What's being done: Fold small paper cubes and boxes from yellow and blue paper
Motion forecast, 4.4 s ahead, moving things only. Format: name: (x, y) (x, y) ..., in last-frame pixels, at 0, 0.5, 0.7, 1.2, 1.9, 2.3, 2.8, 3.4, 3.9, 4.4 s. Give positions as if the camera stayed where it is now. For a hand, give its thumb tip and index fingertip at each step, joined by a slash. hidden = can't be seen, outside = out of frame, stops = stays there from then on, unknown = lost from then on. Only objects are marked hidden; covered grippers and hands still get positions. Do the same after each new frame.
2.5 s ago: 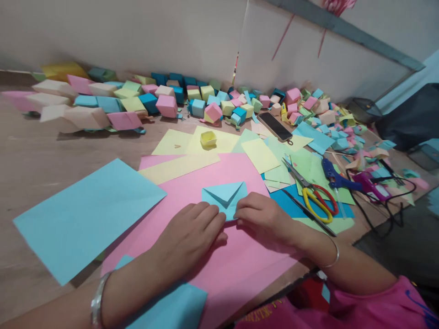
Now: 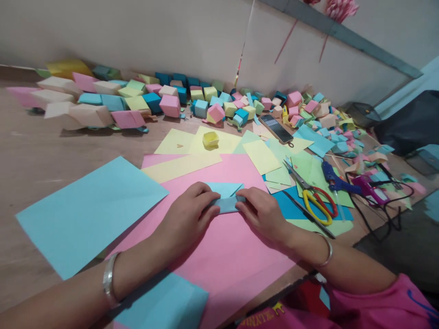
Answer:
small folded light blue paper: (226, 197) (227, 194) (226, 194) (227, 200) (209, 172) (196, 166) (198, 167) (201, 176) (200, 177) (190, 181)
left hand: (216, 203)/(221, 199) (214, 202)/(214, 188) (214, 199)/(212, 183) (209, 201)/(219, 179) (197, 177)/(193, 172) (184, 172)/(184, 168) (190, 177)/(184, 169) (184, 182)/(181, 168) (188, 179)/(184, 159) (191, 185)/(179, 159)
right hand: (240, 204)/(235, 197) (243, 200)/(236, 195) (243, 201)/(237, 189) (245, 201)/(239, 175) (228, 179)/(230, 177) (213, 170)/(216, 171) (215, 168)/(216, 170) (223, 175)/(213, 165) (224, 177)/(213, 174) (205, 183)/(201, 185)

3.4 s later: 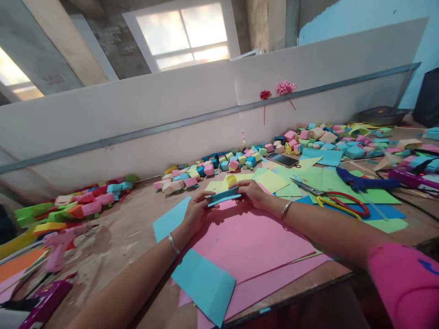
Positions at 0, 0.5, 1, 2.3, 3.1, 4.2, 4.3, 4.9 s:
small folded light blue paper: (224, 196) (223, 197) (217, 199) (227, 210) (230, 212) (216, 202) stops
left hand: (214, 200)/(213, 194) (215, 197)/(215, 190) (216, 199)/(209, 186) (226, 213)/(231, 205) (228, 215)/(227, 215) (218, 206)/(224, 200) (218, 207)/(224, 200) (217, 204)/(216, 206)
right hand: (236, 193)/(230, 189) (237, 195)/(231, 194) (228, 202)/(226, 204) (226, 221)/(221, 216) (227, 218)/(234, 217) (231, 198)/(223, 192) (226, 201)/(220, 196) (225, 200)/(223, 201)

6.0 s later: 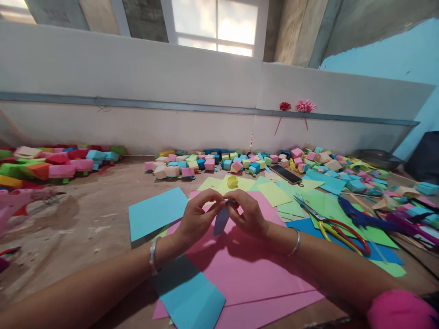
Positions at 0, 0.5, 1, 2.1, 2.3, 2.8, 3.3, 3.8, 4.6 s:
small folded light blue paper: (222, 218) (225, 188) (214, 191) (218, 203) (216, 202) (220, 206) (220, 202) (219, 201) (221, 205)
left hand: (224, 202)/(223, 205) (234, 227)/(236, 224) (221, 198)/(223, 201) (229, 213)/(227, 226) (228, 211)/(227, 219) (226, 210)/(224, 220) (214, 212)/(221, 213) (222, 207)/(223, 215) (228, 212)/(228, 223)
right hand: (230, 204)/(227, 206) (238, 187)/(241, 187) (226, 210)/(225, 208) (224, 208)/(224, 189) (233, 197)/(221, 198) (229, 200)/(226, 208) (229, 198)/(230, 206) (225, 201)/(219, 188) (226, 201)/(224, 205)

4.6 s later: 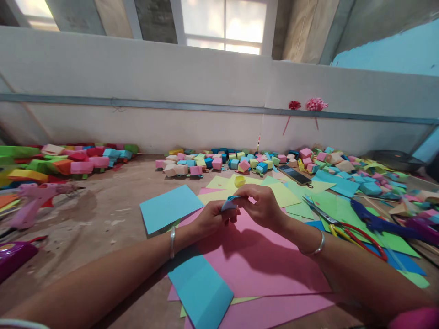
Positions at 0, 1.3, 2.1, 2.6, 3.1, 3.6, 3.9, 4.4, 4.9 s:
small folded light blue paper: (230, 204) (236, 200) (238, 192) (228, 197) (228, 203) (231, 195) (233, 203) (231, 214) (231, 214)
left hand: (237, 211)/(237, 221) (240, 213)/(241, 217) (234, 201)/(231, 204) (232, 195)/(227, 197) (227, 190)/(221, 191) (221, 186)/(224, 182) (228, 198)/(226, 202) (223, 215)/(221, 216) (219, 214)/(223, 221)
right hand: (235, 199)/(234, 203) (251, 180)/(252, 185) (235, 199)/(234, 202) (233, 207)/(234, 213) (232, 212)/(235, 217) (243, 196)/(239, 200) (245, 199)/(240, 203) (240, 209)/(238, 208) (235, 210)/(234, 211)

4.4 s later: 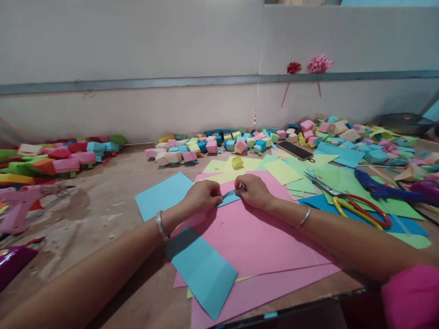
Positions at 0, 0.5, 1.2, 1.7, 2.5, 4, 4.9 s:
left hand: (220, 199)/(218, 201) (217, 199)/(222, 205) (230, 197)/(223, 198) (223, 205)/(218, 201) (219, 183)/(222, 185) (218, 200)/(228, 203) (217, 197)/(216, 199)
right hand: (239, 192)/(236, 190) (233, 193)/(232, 194) (237, 195)/(237, 195) (227, 199)/(233, 191) (240, 193)/(229, 191) (238, 207)/(235, 209) (238, 203)/(242, 206)

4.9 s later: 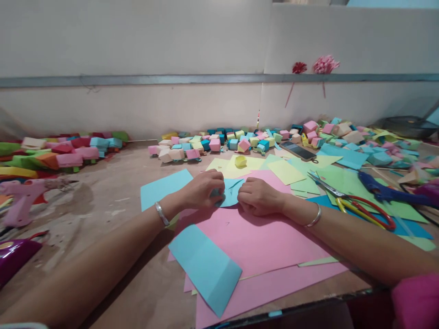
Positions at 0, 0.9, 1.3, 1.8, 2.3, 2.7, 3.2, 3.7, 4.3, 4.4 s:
small folded light blue paper: (230, 192) (229, 194) (229, 192) (230, 192) (231, 189) (231, 186) (230, 186) (229, 187) (231, 180) (232, 180)
left hand: (221, 195)/(220, 197) (218, 190)/(229, 195) (212, 191)/(227, 194) (211, 191)/(226, 194) (225, 195)/(223, 196) (226, 191)/(219, 198) (223, 186)/(223, 188) (222, 188)/(218, 193) (224, 190)/(224, 194) (222, 187)/(223, 190)
right hand: (241, 201)/(246, 205) (244, 202)/(246, 205) (244, 204)/(244, 204) (244, 203)/(246, 206) (244, 197)/(246, 200) (237, 194)/(240, 199) (239, 189)/(239, 187) (238, 189)/(238, 185) (240, 192)/(241, 193) (240, 187)/(243, 191)

